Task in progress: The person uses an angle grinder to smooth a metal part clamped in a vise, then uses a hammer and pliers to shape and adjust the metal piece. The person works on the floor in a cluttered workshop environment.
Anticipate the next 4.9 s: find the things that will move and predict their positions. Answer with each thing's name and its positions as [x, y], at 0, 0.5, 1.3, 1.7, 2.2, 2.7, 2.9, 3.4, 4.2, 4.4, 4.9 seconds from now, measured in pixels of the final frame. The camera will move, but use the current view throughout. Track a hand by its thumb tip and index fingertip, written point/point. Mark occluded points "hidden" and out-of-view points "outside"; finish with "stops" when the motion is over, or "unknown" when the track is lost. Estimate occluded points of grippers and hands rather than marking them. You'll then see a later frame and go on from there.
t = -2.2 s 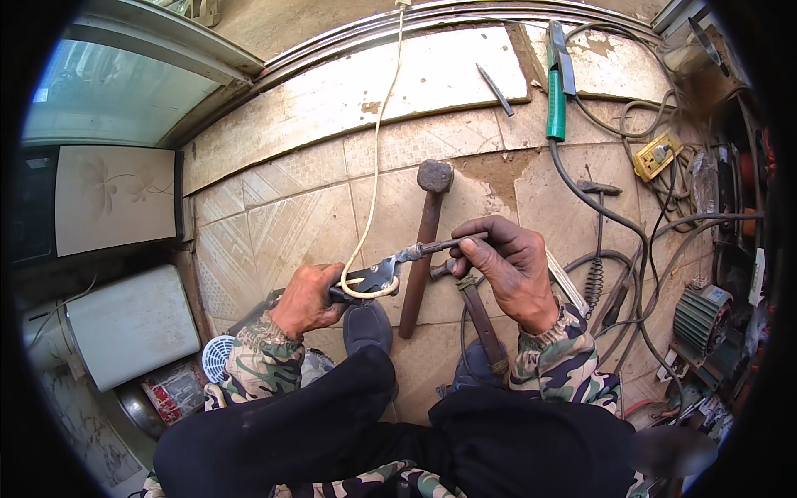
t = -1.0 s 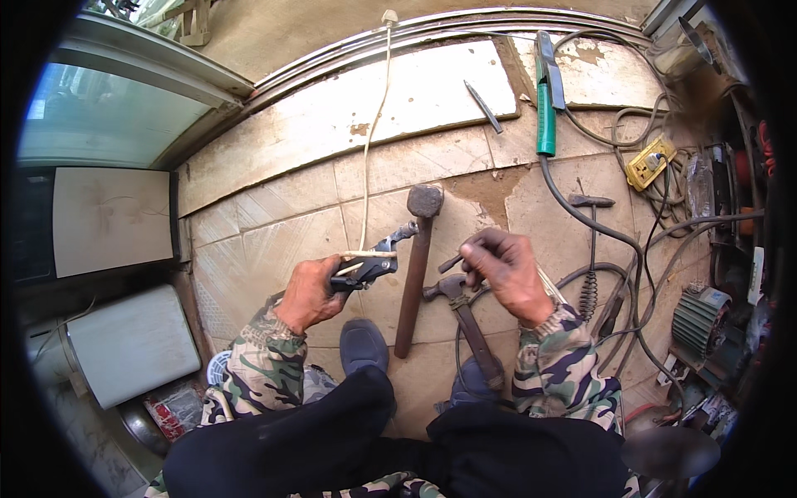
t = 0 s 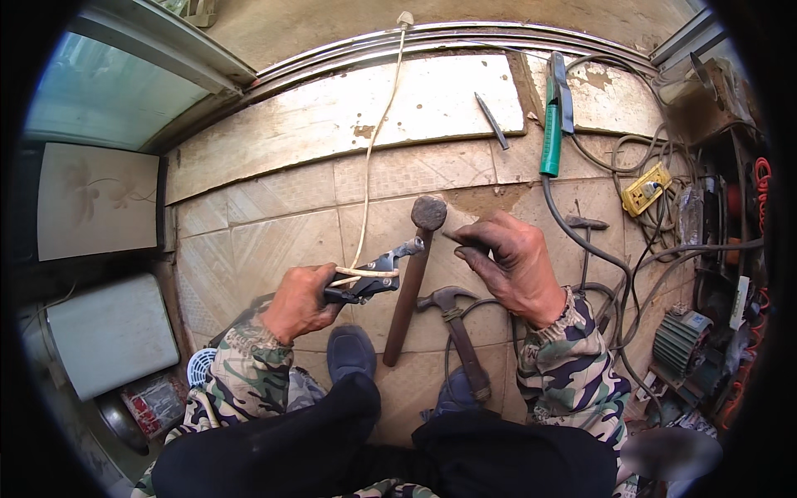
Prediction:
black articulated lamp arm with white cord: [366, 281] [371, 286] [373, 297] [370, 299] [366, 300] [297, 327] [275, 336] [280, 332] [338, 287] [348, 280] [351, 276]
short thin metal pin: [458, 239] [441, 261] [443, 272] [443, 273] [439, 279] [422, 351] [417, 347] [418, 344] [415, 340] [415, 340] hidden
left hand: [339, 296]/[334, 284] [340, 307]/[336, 293] [339, 318]/[339, 299] [339, 319]/[336, 302] [341, 315]/[335, 302] [313, 342]/[295, 340] [302, 351]/[281, 347] [305, 351]/[285, 346] [330, 308]/[327, 291] [335, 296]/[325, 285] [340, 287]/[336, 275]
right hand: [465, 251]/[462, 237] [466, 260]/[452, 250] [449, 278]/[440, 267] [445, 281]/[444, 271] [450, 272]/[460, 276] [428, 344]/[444, 346] [425, 341]/[438, 344] [425, 340]/[436, 339] [423, 336]/[434, 335] [425, 337]/[435, 335] [494, 183]/[499, 185]

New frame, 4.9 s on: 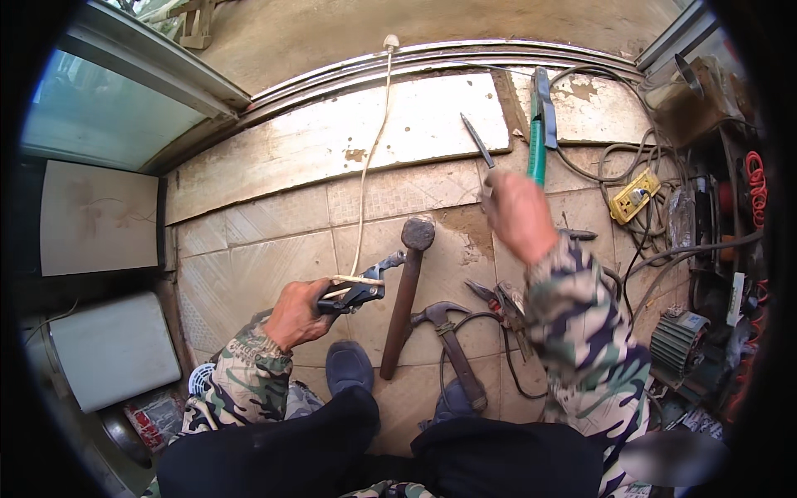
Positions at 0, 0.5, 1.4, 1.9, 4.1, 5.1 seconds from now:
black articulated lamp arm with white cord: [352, 293] [362, 284] [365, 284] [368, 279] [385, 312] [372, 315]
long pointed steel punch: [478, 141] [494, 154] [451, 229] [450, 229] [465, 267] [469, 255]
left hand: [342, 303]/[338, 291] [346, 299]/[341, 288] [348, 300]/[341, 291] [349, 295]/[342, 288] [383, 329]/[367, 307] [473, 276]/[453, 250]
right hand: [489, 201]/[495, 203] [505, 157]/[506, 155] [465, 208]/[467, 222] [464, 209]/[466, 222] [477, 241]/[475, 255] [488, 234]/[478, 250]

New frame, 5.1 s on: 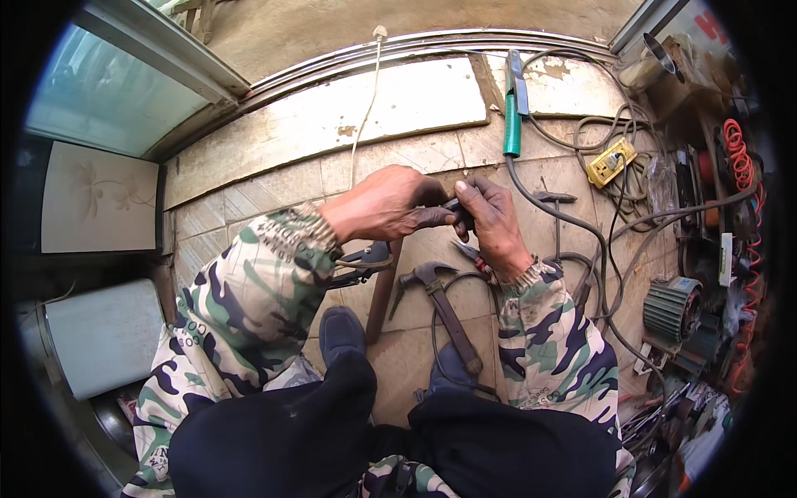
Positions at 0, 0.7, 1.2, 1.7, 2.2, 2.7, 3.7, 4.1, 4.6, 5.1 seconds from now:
black articulated lamp arm with white cord: [361, 261] [361, 261] [361, 261] [361, 261] [361, 261] [361, 261] [344, 262] [323, 301] [326, 305] [329, 308]
long pointed steel punch: [446, 207] [442, 214] [439, 215] [412, 212] [349, 269] [339, 273] [424, 320] [423, 283] [413, 278] [397, 283]
claw hammer with wooden handle: [447, 314] [463, 299] [535, 250] [549, 261] [474, 318] [468, 313] [446, 323] stops
left hand: [450, 223]/[432, 206] [446, 227]/[423, 221] [443, 227]/[424, 221] [414, 220]/[405, 218] [348, 287]/[353, 276] [350, 282]/[342, 273] [349, 281]/[340, 255] [330, 320]/[321, 298] [337, 326]/[326, 304] [337, 329]/[328, 304]
right hand: [461, 184]/[454, 202] [457, 324]/[465, 314] [525, 265]/[531, 260] [536, 274]/[537, 272] [468, 345]/[472, 331] [476, 338]/[485, 328] [431, 306]/[429, 307] [450, 275]/[437, 273] [433, 277]/[425, 270] [412, 277]/[407, 277]

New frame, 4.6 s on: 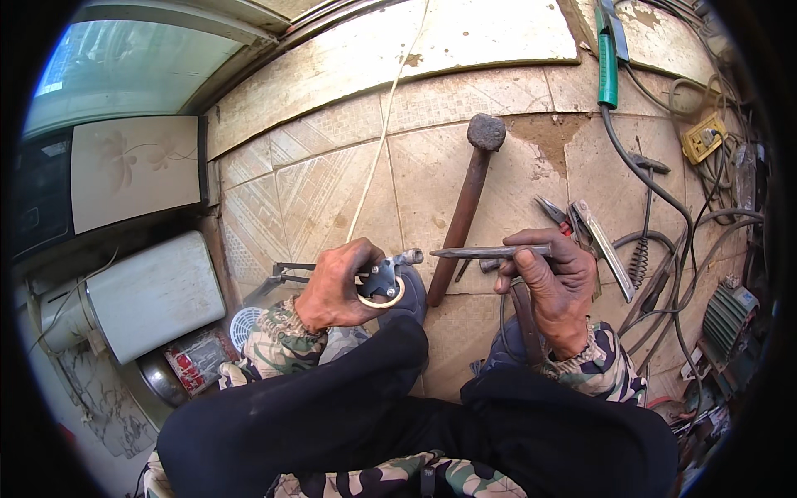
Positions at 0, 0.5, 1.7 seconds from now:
black articulated lamp arm with white cord: [379, 279] [383, 281] [294, 298]
long pointed steel punch: [491, 251] [469, 254] [444, 269]
left hand: [391, 292]/[379, 266] [390, 295]/[382, 266] [311, 296]/[306, 285]
right hand: [517, 254]/[506, 241] [489, 248]/[481, 246] [472, 270]/[472, 267]

